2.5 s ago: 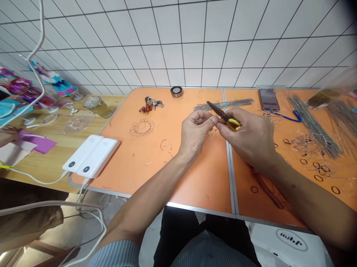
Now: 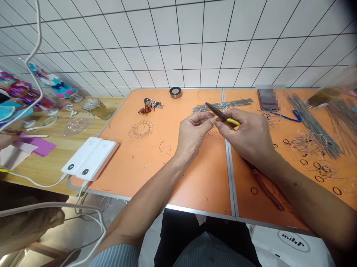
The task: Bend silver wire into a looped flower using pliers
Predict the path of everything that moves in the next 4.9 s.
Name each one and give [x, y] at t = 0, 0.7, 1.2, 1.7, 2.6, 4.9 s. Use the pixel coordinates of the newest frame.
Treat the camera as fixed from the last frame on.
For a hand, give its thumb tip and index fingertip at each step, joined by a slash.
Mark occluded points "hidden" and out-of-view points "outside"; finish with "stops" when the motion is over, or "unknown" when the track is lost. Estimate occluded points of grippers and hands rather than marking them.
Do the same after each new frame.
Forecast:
yellow-handled pliers: [224, 118] [249, 97] [244, 103] [233, 113] [235, 110] [236, 118]
looped silver wire flower: [213, 127] [213, 120] [219, 129] [221, 130] [220, 130] [215, 126]
left hand: [221, 118]/[213, 116] [218, 117]/[209, 115] [224, 124]/[216, 124] [228, 131]/[219, 126] [230, 126]/[221, 128] [221, 119]/[218, 125]
right hand: [220, 122]/[214, 119] [239, 105]/[236, 105] [225, 118]/[231, 115] [226, 124]/[227, 124] [224, 124]/[228, 122] [245, 105]/[272, 127]

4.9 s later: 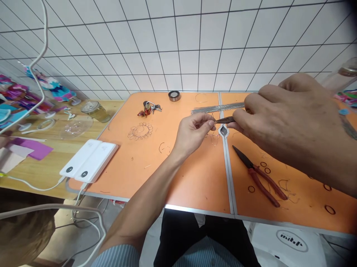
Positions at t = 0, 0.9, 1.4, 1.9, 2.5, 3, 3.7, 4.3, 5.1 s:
yellow-handled pliers: [231, 119] [216, 139] [218, 144] [246, 137] [242, 117] [223, 118] [224, 116] [242, 117] [242, 120]
looped silver wire flower: [213, 127] [209, 127] [210, 129] [206, 123] [208, 126] [212, 130] [214, 129] [213, 126] [216, 129]
left hand: [218, 120]/[215, 126] [215, 115]/[212, 118] [217, 117]/[213, 118] [209, 112]/[207, 114] [209, 114]/[207, 114] [216, 121]/[214, 122] [226, 129]/[216, 123] [218, 127]/[212, 117] [222, 131]/[215, 118]
right hand: [239, 107]/[264, 127] [226, 130]/[217, 132] [228, 136]/[218, 138] [233, 132]/[228, 135] [237, 117]/[230, 116] [217, 120]/[221, 122] [221, 122]/[218, 121] [234, 117]/[232, 117] [238, 118]/[238, 121]

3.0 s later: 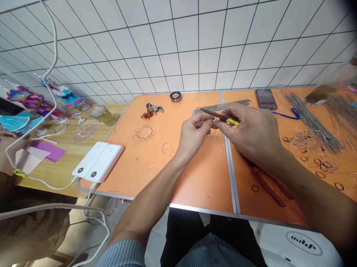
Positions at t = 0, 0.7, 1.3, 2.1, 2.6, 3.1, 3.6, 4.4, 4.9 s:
yellow-handled pliers: [224, 117] [224, 115] [243, 115] [243, 118] [239, 119] [236, 120] [234, 121] stops
left hand: [216, 120]/[215, 121] [226, 128]/[216, 122] [218, 126]/[213, 116] [223, 130]/[215, 117] [222, 131]/[216, 117] stops
right hand: [218, 119]/[221, 121] [222, 121]/[218, 120] [235, 116]/[232, 115] [239, 116]/[239, 120] [240, 118]/[237, 119] [237, 117]/[239, 121] [236, 116]/[243, 126] [237, 120]/[243, 126] [236, 121]/[245, 127]

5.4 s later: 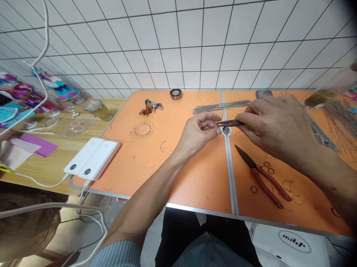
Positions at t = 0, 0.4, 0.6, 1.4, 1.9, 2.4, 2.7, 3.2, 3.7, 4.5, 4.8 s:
yellow-handled pliers: [235, 123] [236, 124] [236, 124] [236, 123] [228, 134] [225, 131] [225, 128] [224, 126] [223, 123] stops
left hand: [226, 133]/[220, 121] [227, 133]/[219, 121] [227, 133]/[220, 121] [226, 132]/[218, 120] [228, 126]/[215, 117] [227, 126]/[213, 114] [222, 120]/[213, 113] [218, 113]/[211, 113] [214, 116]/[207, 112] [211, 119]/[208, 115] [211, 118]/[207, 116]
right hand: [240, 118]/[243, 127] [240, 120]/[245, 129] [240, 121]/[246, 129] [241, 119]/[243, 126] [223, 128]/[229, 137] [223, 125]/[223, 132] [225, 126]/[221, 129] [224, 125]/[219, 129] [223, 123]/[219, 128] [223, 122]/[222, 128] [223, 123]/[225, 131]

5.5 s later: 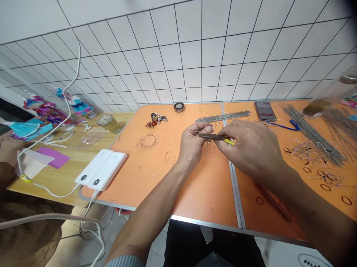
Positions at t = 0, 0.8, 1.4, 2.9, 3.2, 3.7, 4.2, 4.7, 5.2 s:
yellow-handled pliers: [221, 137] [237, 133] [235, 133] [237, 139] [236, 136] [235, 134] [247, 135] [226, 132] [251, 130]
left hand: [217, 126]/[211, 128] [219, 127]/[214, 130] [219, 128]/[214, 131] [219, 127]/[215, 131] [220, 127]/[215, 131] [220, 127]/[215, 131] [215, 126]/[210, 129] [214, 128]/[210, 131] [208, 124]/[206, 127]
right hand: [221, 137]/[223, 143] [240, 135]/[246, 141] [243, 133]/[247, 140] [234, 139]/[243, 149] [233, 138]/[248, 149] [232, 134]/[238, 145] [237, 136]/[242, 142] [224, 132]/[221, 132] [237, 130]/[233, 134]

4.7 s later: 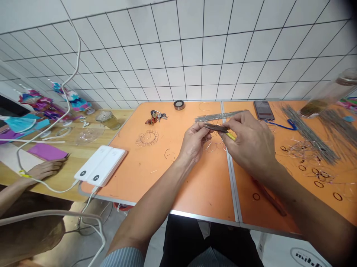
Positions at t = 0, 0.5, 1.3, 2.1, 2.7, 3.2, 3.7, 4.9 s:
yellow-handled pliers: [225, 130] [250, 127] [217, 145] [216, 149] [219, 170] [233, 134] [228, 133] [229, 133]
right hand: [223, 130]/[221, 130] [236, 127]/[232, 131] [214, 147]/[208, 132] [215, 151]/[206, 139] [219, 167]/[213, 161] [228, 137]/[248, 146] [225, 135]/[240, 145] [231, 134]/[241, 143]

